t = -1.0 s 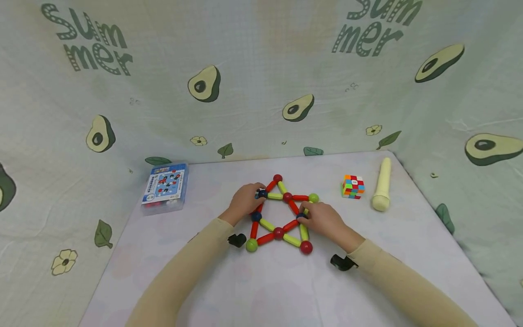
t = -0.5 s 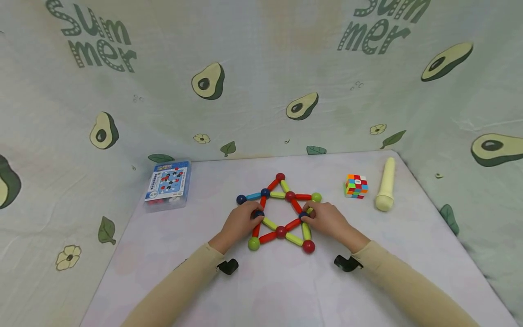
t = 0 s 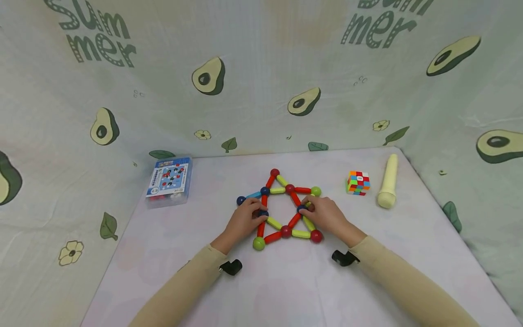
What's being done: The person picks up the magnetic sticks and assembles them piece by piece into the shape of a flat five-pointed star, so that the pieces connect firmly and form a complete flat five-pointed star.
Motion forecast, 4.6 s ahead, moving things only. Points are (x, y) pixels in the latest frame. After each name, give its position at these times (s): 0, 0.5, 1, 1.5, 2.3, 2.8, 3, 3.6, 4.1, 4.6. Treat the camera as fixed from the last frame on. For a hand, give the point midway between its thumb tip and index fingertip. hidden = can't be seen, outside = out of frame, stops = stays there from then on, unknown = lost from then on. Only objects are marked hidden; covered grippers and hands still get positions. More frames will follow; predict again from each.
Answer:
left hand: (268, 216) (262, 212) (255, 212) (254, 212) (262, 217) (266, 218) (267, 218) (267, 217) (270, 216) (263, 204)
right hand: (304, 212) (304, 212) (291, 209) (262, 218) (283, 209) (303, 213) (300, 213) (298, 213) (296, 213) (299, 203)

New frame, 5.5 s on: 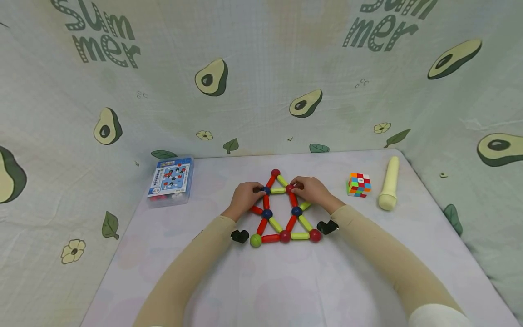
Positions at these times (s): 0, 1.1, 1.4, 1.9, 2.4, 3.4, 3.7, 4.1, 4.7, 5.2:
left hand: (266, 193) (271, 217) (270, 216) (266, 217) (264, 234) (265, 233) (262, 228) (243, 204) stops
right hand: (293, 189) (298, 215) (298, 214) (298, 214) (302, 218) (300, 216) (302, 215) (319, 195) stops

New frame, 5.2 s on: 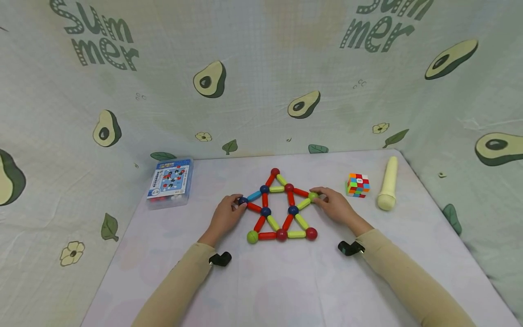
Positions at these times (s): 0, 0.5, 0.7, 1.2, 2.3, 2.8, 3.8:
left hand: (244, 202) (244, 201) (246, 201) (246, 199) (266, 215) stops
right hand: (315, 197) (315, 197) (315, 197) (314, 197) (293, 214) stops

